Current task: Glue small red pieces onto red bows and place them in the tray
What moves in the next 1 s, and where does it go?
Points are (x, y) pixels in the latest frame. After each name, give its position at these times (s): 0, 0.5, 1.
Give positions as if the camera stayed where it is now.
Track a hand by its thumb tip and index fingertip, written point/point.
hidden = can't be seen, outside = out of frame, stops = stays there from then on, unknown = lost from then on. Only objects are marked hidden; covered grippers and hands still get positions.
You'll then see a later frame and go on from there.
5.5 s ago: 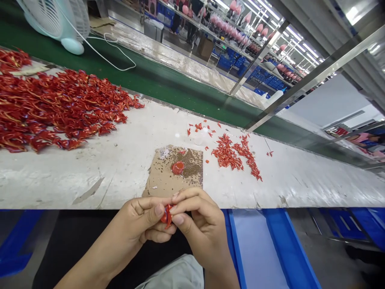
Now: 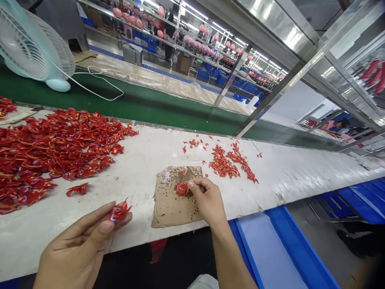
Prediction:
red bow: (120, 212) (154, 220) (191, 234)
left hand: (113, 218)/(109, 206) (152, 223)/(148, 212) (188, 227)/(189, 216)
right hand: (191, 184)/(187, 186) (194, 189)/(190, 191) (202, 230)/(199, 234)

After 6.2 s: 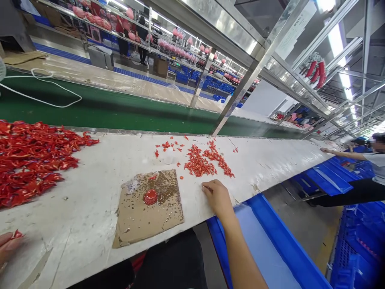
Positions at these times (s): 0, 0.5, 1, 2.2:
right hand: (206, 187)/(202, 185) (174, 197)/(172, 194) (152, 195)/(149, 195) (153, 248)/(148, 241)

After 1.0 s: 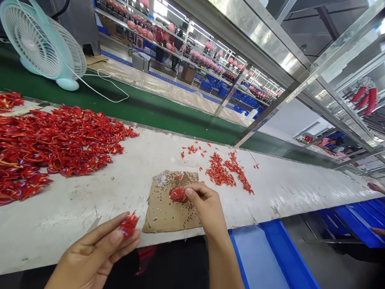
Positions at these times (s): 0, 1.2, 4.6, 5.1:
right hand: (187, 191)/(183, 190) (196, 237)/(193, 230) (227, 185)/(225, 181) (188, 192)/(186, 190)

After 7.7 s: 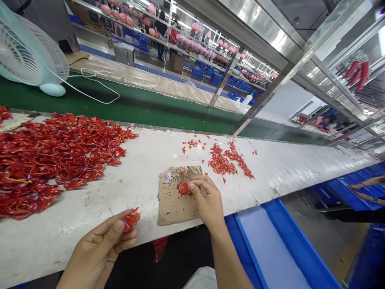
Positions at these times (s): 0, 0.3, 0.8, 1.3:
red bow: (131, 220) (129, 217) (165, 220) (155, 222)
left hand: (130, 222)/(131, 212) (128, 219)/(129, 211) (162, 214)/(171, 209) (155, 216)/(165, 214)
right hand: (193, 185)/(189, 186) (192, 183)/(189, 184) (173, 212)/(170, 214) (159, 220)/(156, 221)

